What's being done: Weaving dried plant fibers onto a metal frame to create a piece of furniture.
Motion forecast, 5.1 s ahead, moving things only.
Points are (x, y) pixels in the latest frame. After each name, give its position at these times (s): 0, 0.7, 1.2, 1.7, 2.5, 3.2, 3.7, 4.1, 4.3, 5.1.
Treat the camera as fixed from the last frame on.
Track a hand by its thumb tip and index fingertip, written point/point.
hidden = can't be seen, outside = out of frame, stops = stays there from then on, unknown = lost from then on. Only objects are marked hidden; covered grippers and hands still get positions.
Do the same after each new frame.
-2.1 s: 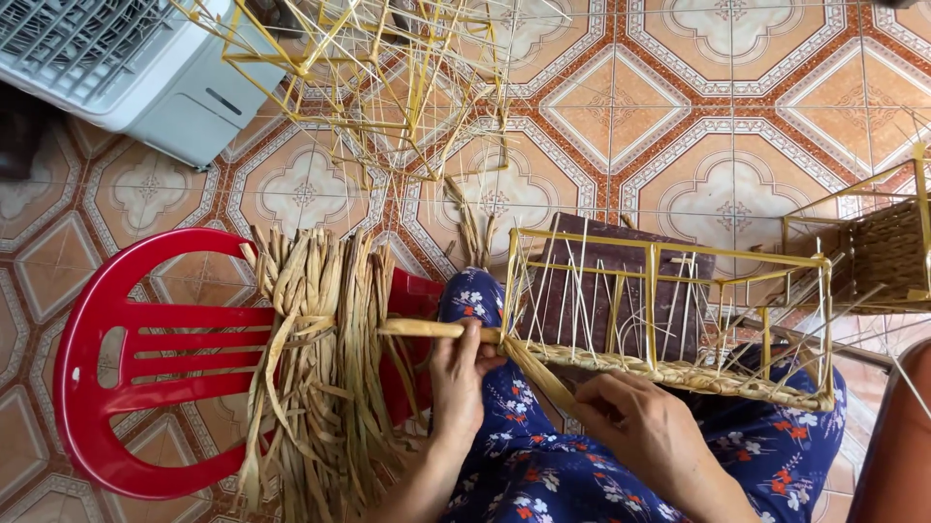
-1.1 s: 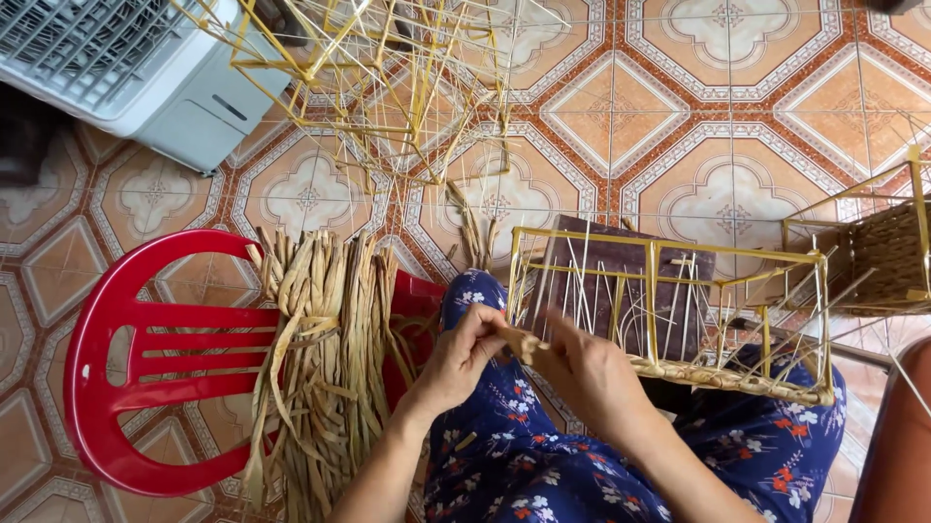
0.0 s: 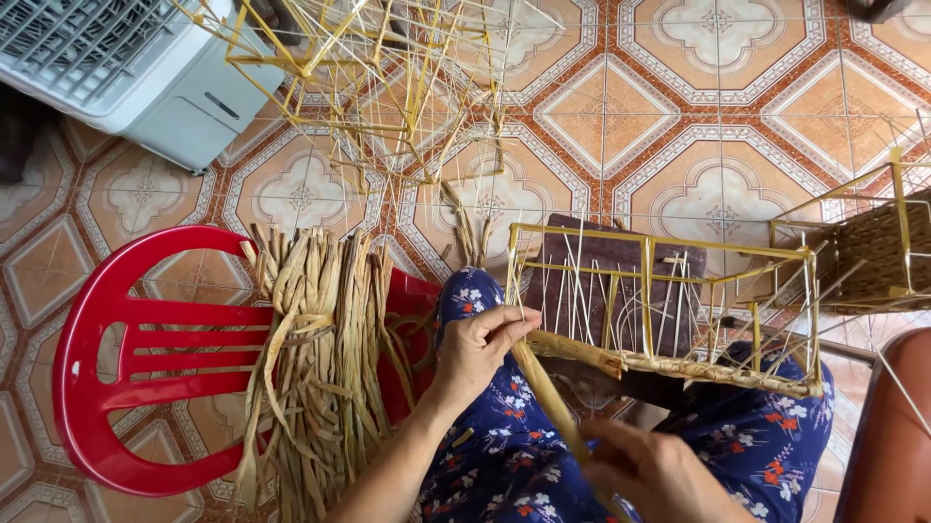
yellow wire basket frame with divider and white stakes: (662, 305) (672, 314) (666, 310) (661, 307) (664, 305) (675, 305) (670, 316) (670, 314) (674, 322) (674, 322)
short thick dried fiber strand: (573, 350) (564, 389) (560, 390) (557, 389) (560, 384) (578, 381) stops
long greenish dried fiber strand: (570, 433) (721, 376) (728, 369) (704, 365) (643, 281) (711, 402) (686, 388) (677, 385) (687, 395) (687, 395)
left hand: (527, 323)/(536, 313) (541, 339)/(536, 334) (553, 338)/(550, 337) (548, 339)/(552, 334) (546, 336)/(553, 332) (543, 321)/(540, 310) (514, 329)/(514, 332) (517, 326)/(517, 315) (504, 338)/(506, 330) (538, 335)/(533, 331)
right hand: (598, 455)/(591, 419) (578, 368)/(574, 355) (595, 387)/(581, 362) (645, 352)/(645, 317) (646, 282)/(630, 270) (727, 410)/(740, 396) (750, 401)/(769, 393) (756, 406)/(776, 395) (774, 438)/(781, 431) (609, 375)/(599, 372)

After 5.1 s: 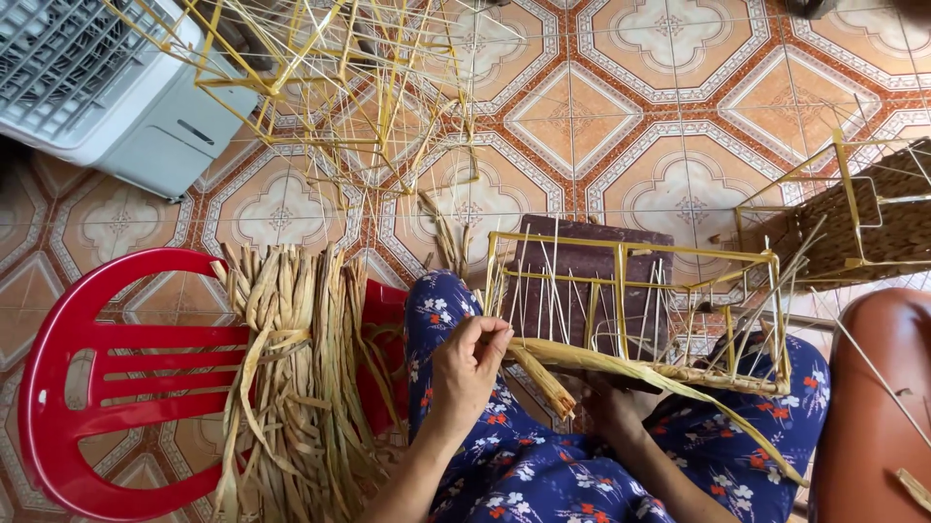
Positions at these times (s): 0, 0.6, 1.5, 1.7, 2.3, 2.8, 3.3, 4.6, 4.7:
short thick dried fiber strand: (544, 378) (537, 384) (550, 325) (547, 336) (558, 334) (556, 350) (564, 346) (568, 334) (571, 339)
left hand: (509, 329)/(504, 326) (502, 331)/(496, 323) (543, 342)/(535, 337) (533, 344)/(539, 341) (553, 347)/(564, 337) (542, 319)/(547, 311) (385, 329)/(361, 330) (553, 342)/(550, 329) (555, 342)/(550, 334)
right hand: (595, 368)/(584, 366) (569, 431)/(571, 402) (600, 360)/(587, 331) (579, 353)/(573, 327) (578, 357)/(591, 335) (578, 355)/(598, 351) (630, 361)/(630, 341) unknown

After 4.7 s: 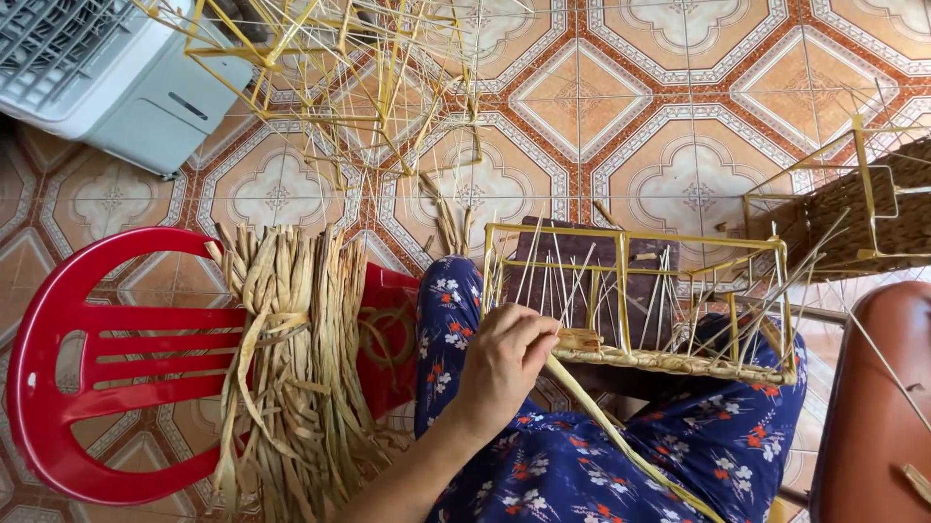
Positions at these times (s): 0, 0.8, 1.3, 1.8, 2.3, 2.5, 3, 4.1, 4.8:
long greenish dried fiber strand: (626, 447) (626, 447) (582, 396) (607, 360) (742, 371) (773, 300) (755, 363) (709, 398) (806, 423)
long golden dried fiber strand: hidden (765, 423) (762, 431) (786, 445) (812, 451) (787, 475) (613, 461) (610, 452) (745, 442)
left hand: (557, 337)/(552, 329) (537, 370)/(537, 370) (551, 340)/(541, 334) (560, 350)/(570, 343) (555, 336)/(557, 339) (552, 338)/(554, 340) (558, 348)/(556, 342) (564, 330)/(568, 333) (573, 347)/(583, 343)

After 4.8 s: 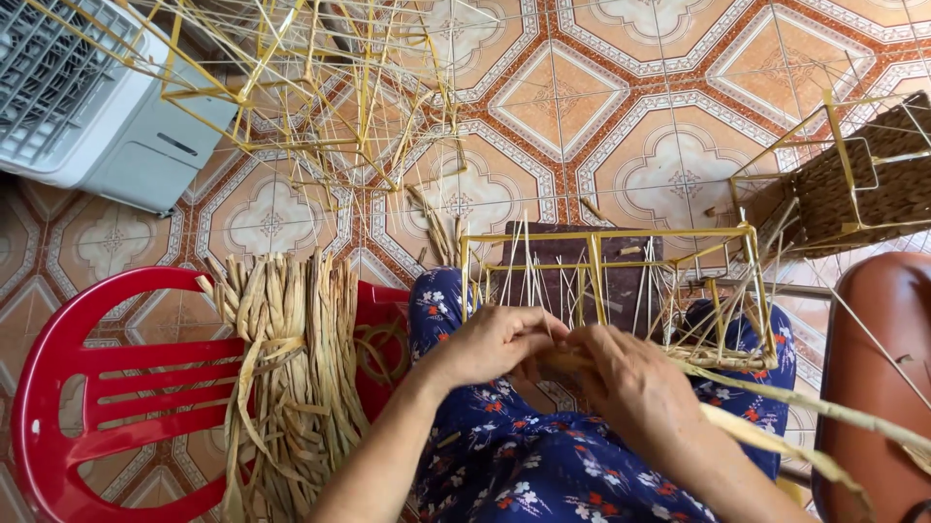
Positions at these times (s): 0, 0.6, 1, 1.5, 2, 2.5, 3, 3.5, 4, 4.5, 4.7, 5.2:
long greenish dried fiber strand: (771, 392) (771, 392) (771, 392) (579, 379) (609, 456) (625, 440) (634, 453) (634, 453) (585, 378) (740, 304) (686, 231) (560, 235)
long golden dried fiber strand: (727, 423) (584, 378) (737, 407) (688, 356) (686, 358) (694, 358) (706, 390) (704, 393) (692, 384) (734, 413) (706, 399) (680, 380)
left hand: (554, 344)/(564, 340) (559, 367)/(572, 348) (571, 361)/(562, 351) (562, 336)/(559, 340) (562, 351)/(556, 346) (566, 335)/(566, 339) (576, 356)/(590, 335) (571, 343)/(570, 328) (578, 326)/(577, 327) (593, 347)/(579, 350) (574, 343)/(571, 337) (587, 328)/(590, 329)
right hand: (575, 371)/(576, 347) (571, 380)/(571, 357) (602, 372)/(598, 345) (597, 412)/(597, 395) (585, 379)/(579, 365) (629, 363)/(602, 357) (612, 361)/(623, 341) (615, 356)/(633, 349) (604, 410)/(601, 395) (617, 344)/(622, 336) (576, 321)/(582, 291) (623, 299)/(609, 286)

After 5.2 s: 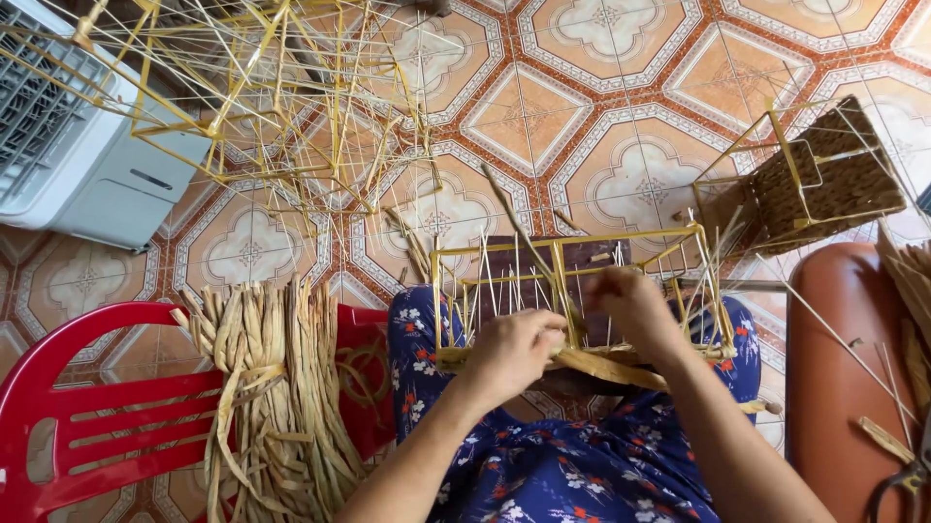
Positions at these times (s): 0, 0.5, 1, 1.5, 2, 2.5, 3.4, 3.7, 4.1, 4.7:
long greenish dried fiber strand: (529, 247) (561, 262) (572, 281) (750, 386) (740, 372) (603, 385) (682, 428) (682, 428) (682, 428) (682, 306)
long golden dried fiber strand: (647, 378) (640, 377) (630, 378) (641, 383) (688, 327) (698, 337) (743, 329) (753, 382) (739, 377) (766, 362)
left hand: (558, 335)/(562, 335) (548, 331)/(536, 309) (565, 365)/(560, 336) (554, 367)/(568, 345) (585, 344)/(582, 339) (584, 353)/(588, 347) (612, 363)/(619, 349) (602, 345)/(609, 345) (596, 341)/(598, 337) (600, 355)/(597, 350)
right hand: (594, 305)/(580, 293) (597, 302)/(588, 289) (606, 317)/(597, 299) (720, 394)/(713, 373) (721, 416)/(706, 380) (635, 368)/(633, 370) (648, 369)/(640, 338) (702, 407)/(694, 375) (720, 412)/(724, 378) (641, 372)/(633, 346)

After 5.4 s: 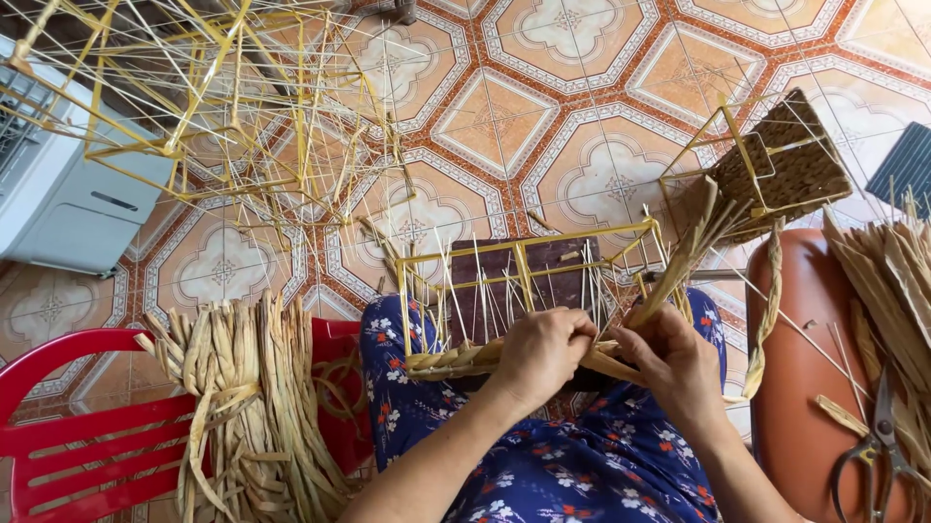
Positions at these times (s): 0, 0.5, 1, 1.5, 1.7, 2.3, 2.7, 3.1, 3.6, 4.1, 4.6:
long greenish dried fiber strand: (675, 269) (690, 317) (689, 348) (700, 379) (641, 353) (672, 386) (695, 411) (695, 411) (697, 396) (623, 261) (686, 332)
long golden dried fiber strand: (752, 378) (736, 351) (642, 392) (775, 331) (733, 263) (779, 354) (682, 358) (661, 347) (663, 343) (650, 371) (685, 387)
left hand: (588, 332)/(590, 340) (598, 352)/(593, 330) (588, 335)/(591, 335) (625, 342)/(619, 335) (612, 323)/(606, 318) (603, 327)/(601, 328) (620, 338)/(623, 336) (593, 318)/(591, 320) (625, 347)/(624, 336) (607, 325)/(606, 327) (640, 338)/(642, 323)
right hand: (619, 335)/(627, 323) (629, 336)/(642, 324) (666, 405)/(663, 395) (796, 395)/(775, 355) (670, 358)/(663, 335) (681, 328)/(656, 323) (661, 368)/(670, 328) (675, 356)/(688, 347) (680, 391)/(658, 372) (641, 344)/(645, 348) (701, 341)/(716, 316)

